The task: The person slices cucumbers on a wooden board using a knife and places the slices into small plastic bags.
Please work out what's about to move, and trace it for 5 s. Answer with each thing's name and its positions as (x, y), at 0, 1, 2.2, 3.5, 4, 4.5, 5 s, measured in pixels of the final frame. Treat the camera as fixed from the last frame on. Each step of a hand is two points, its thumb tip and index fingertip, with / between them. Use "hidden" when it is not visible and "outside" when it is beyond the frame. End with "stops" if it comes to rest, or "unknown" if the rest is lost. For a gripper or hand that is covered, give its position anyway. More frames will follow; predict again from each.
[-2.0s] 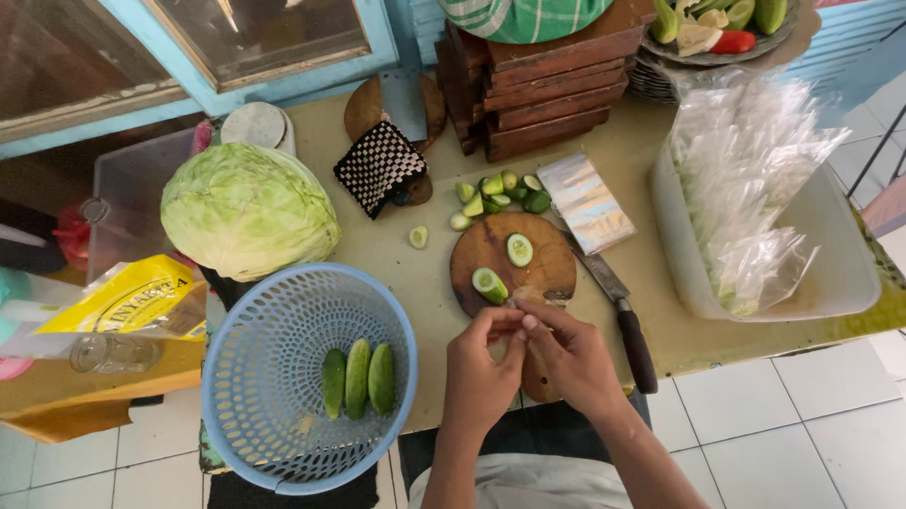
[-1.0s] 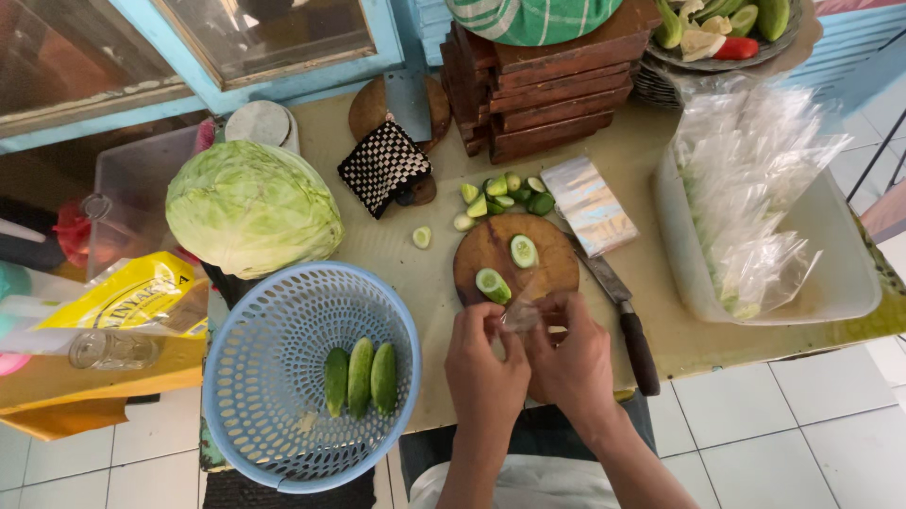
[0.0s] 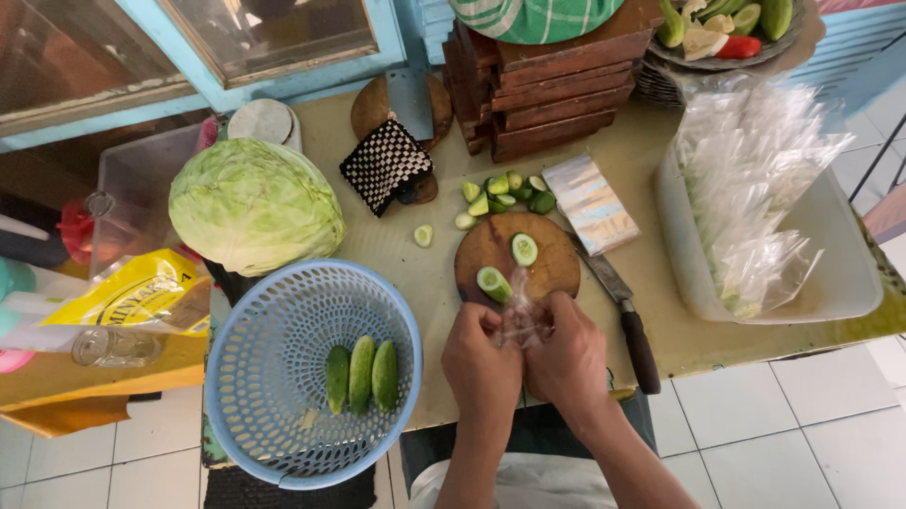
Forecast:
small clear plastic bag: (520, 315) (530, 319) (531, 306) (566, 348) (564, 343) (509, 329) (499, 325)
left hand: (510, 323)/(494, 322) (513, 285)/(509, 303) (485, 266)/(482, 282) (596, 396)/(576, 286) (574, 364)/(565, 312) (532, 356)/(519, 331) (525, 352)/(512, 317)
right hand: (527, 326)/(545, 317) (549, 337)/(538, 312) (550, 336)/(548, 320) (588, 367)/(551, 322) (604, 365)/(589, 330) (531, 264)/(545, 248) (520, 255)/(531, 238)

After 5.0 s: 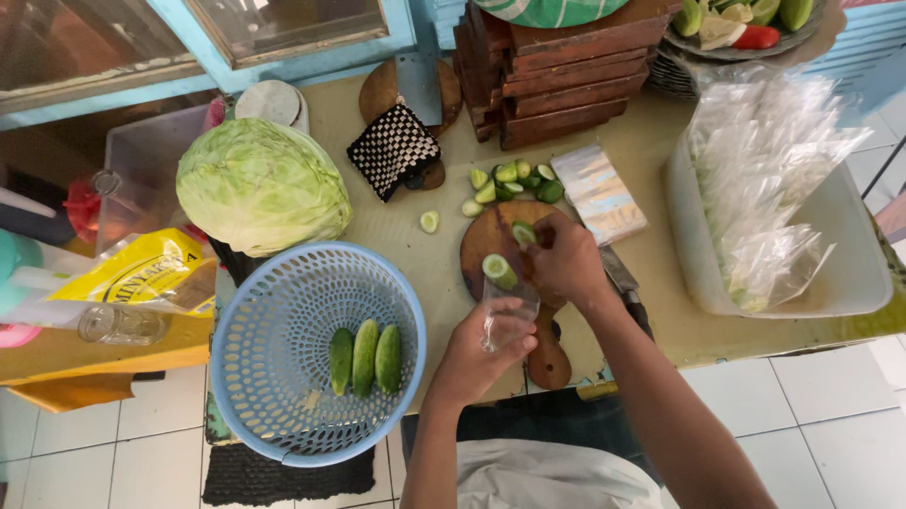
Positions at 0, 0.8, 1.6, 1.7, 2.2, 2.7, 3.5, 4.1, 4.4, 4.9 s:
small clear plastic bag: (507, 314) (513, 315) (513, 317) (513, 317) (520, 321) (521, 324) (525, 321) (526, 297) (523, 284) (533, 289)
cucumber slice: (524, 233) (523, 273) (536, 286) (534, 290) (540, 292) (519, 299) (531, 320) (533, 317) (528, 310) (518, 311)
left hand: (532, 341)/(519, 307) (538, 333)/(524, 305) (534, 331)/(521, 310) (535, 330)/(524, 310) (540, 335)/(528, 311) (548, 337)/(534, 302) (531, 302)/(530, 300) (531, 320)/(528, 311) (524, 318)/(522, 304) (534, 319)/(532, 304)
right hand: (528, 245)/(540, 229) (534, 279)/(542, 256) (550, 283)/(551, 266) (555, 290)/(542, 270) (548, 284)/(540, 270) (527, 292)/(528, 279) (537, 297)/(532, 296) (543, 276)/(534, 248) (542, 299)/(548, 297) (542, 307)/(544, 310)

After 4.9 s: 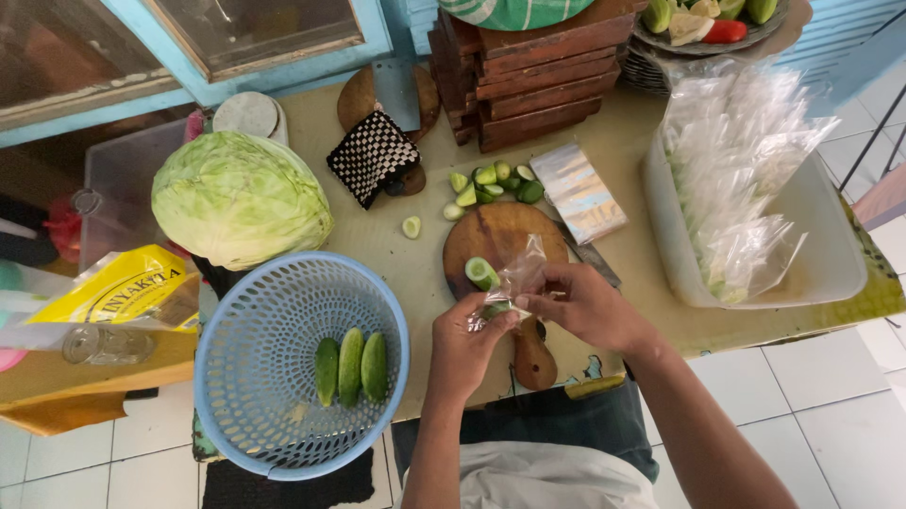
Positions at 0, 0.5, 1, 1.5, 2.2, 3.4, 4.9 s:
small clear plastic bag: (512, 286) (512, 277) (512, 286) (516, 282) (523, 292) (843, 185) (765, 175)
cucumber slice: (498, 308) (502, 301) (490, 292) (516, 299) (539, 318) (845, 206) (791, 184)
left hand: (514, 316)/(512, 301) (503, 312)/(501, 297) (498, 301)/(496, 290) (514, 309)/(496, 276) (520, 262)/(504, 239) outside (681, 134)/(671, 124)
right hand: (522, 303)/(524, 306) (523, 296)/(526, 297) (519, 298)/(517, 290) (530, 271)/(528, 279) (525, 335)/(525, 315) (900, 244)/(860, 222) (824, 195)/(838, 180)

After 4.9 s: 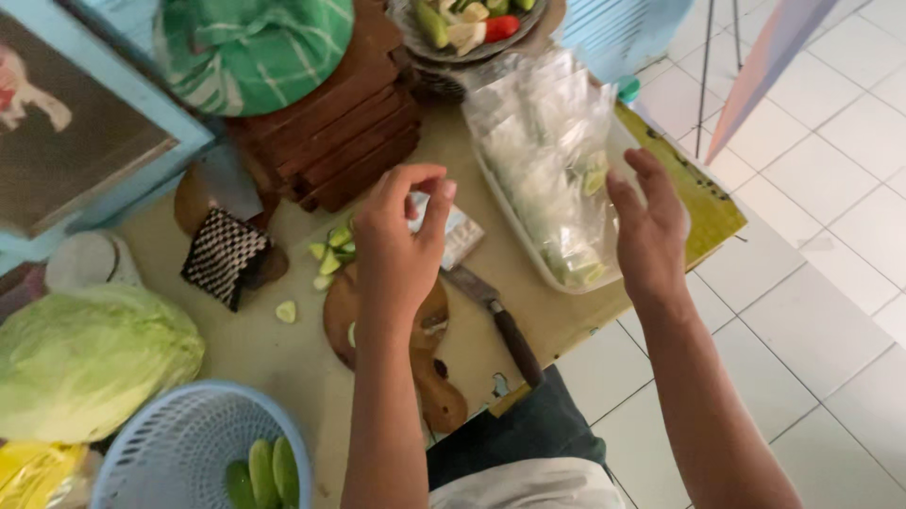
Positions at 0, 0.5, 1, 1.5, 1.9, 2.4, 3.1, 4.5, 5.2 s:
cut cucumber piece: (354, 335) (370, 340) (379, 336) (385, 328) (388, 321) (386, 314) stops
dark-handled kitchen knife: (494, 305) (493, 313) (492, 315) (470, 356) (441, 357) (434, 342) (434, 348) (409, 335) (433, 352)
left hand: (449, 187)/(439, 179) (358, 340)/(335, 351) (386, 351)/(357, 340) (389, 348)/(366, 335) (384, 341)/(366, 324) (382, 337)/(368, 327) stops
right hand: (617, 181)/(632, 156) (475, 337)/(482, 294) (489, 347)/(483, 312) (469, 382)/(458, 347) (440, 389)/(426, 348) (443, 386)/(423, 347) (449, 391)/(427, 354) (434, 390)/(401, 342) (457, 406)/(425, 357)

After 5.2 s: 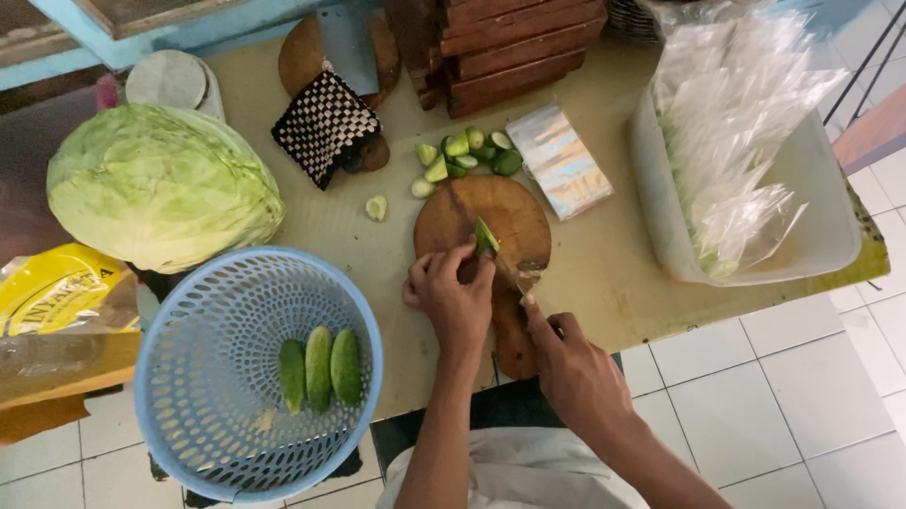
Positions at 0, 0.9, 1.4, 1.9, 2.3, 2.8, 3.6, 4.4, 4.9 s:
dark-handled kitchen knife: (522, 294) (470, 235) (513, 271) (545, 278) (548, 311) (555, 316) (547, 292) (527, 272) (499, 248)
cucumber slice: hidden hidden hidden (489, 236) (498, 219) stops
right hand: (545, 355)/(528, 296) (523, 297)/(500, 243) (540, 321)/(526, 275) (546, 270)/(528, 244) (538, 313)/(525, 264) (543, 323)/(534, 272) (538, 335)/(524, 285) (539, 341)/(520, 283) (518, 321)/(506, 257)

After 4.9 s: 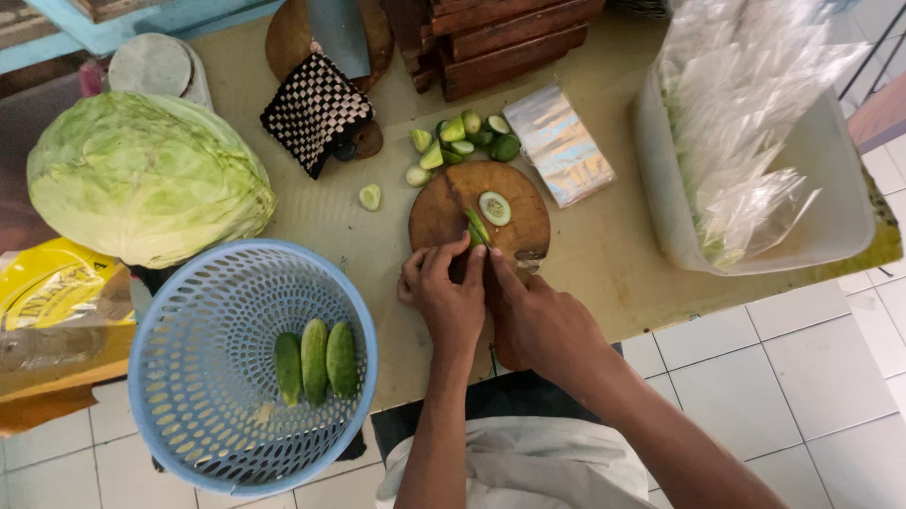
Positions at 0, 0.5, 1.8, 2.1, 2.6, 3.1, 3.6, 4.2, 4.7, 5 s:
cut cucumber piece: (476, 230) (477, 239) (473, 239) (468, 240) (459, 243) stops
dark-handled kitchen knife: (493, 252) (533, 274) (680, 287) (691, 294) (808, 288) stops
cucumber slice: (494, 208) (494, 208) (494, 208) (500, 213) (507, 212) (518, 209) stops
small clear plastic bag: hidden hidden (568, 148) (568, 148) (568, 148) (568, 148) (568, 148) (573, 153) (562, 77) (538, 79)
left hand: (482, 253)/(472, 242) (484, 255)/(471, 243) (504, 241)/(475, 205) (511, 235)/(484, 209) (555, 190)/(539, 165) (551, 134)/(539, 128) (542, 129)/(547, 122) (574, 131)/(566, 120) (562, 34)/(557, 37) (531, 70)/(518, 67)
right hand: (517, 314)/(505, 250) (538, 278)/(519, 241) (597, 307)/(595, 255) (597, 294)/(609, 254) (593, 254)/(607, 215) (579, 228)/(592, 186) (575, 228)/(588, 189) (575, 230)/(586, 191) (572, 232)/(583, 192) (571, 241)/(584, 191)

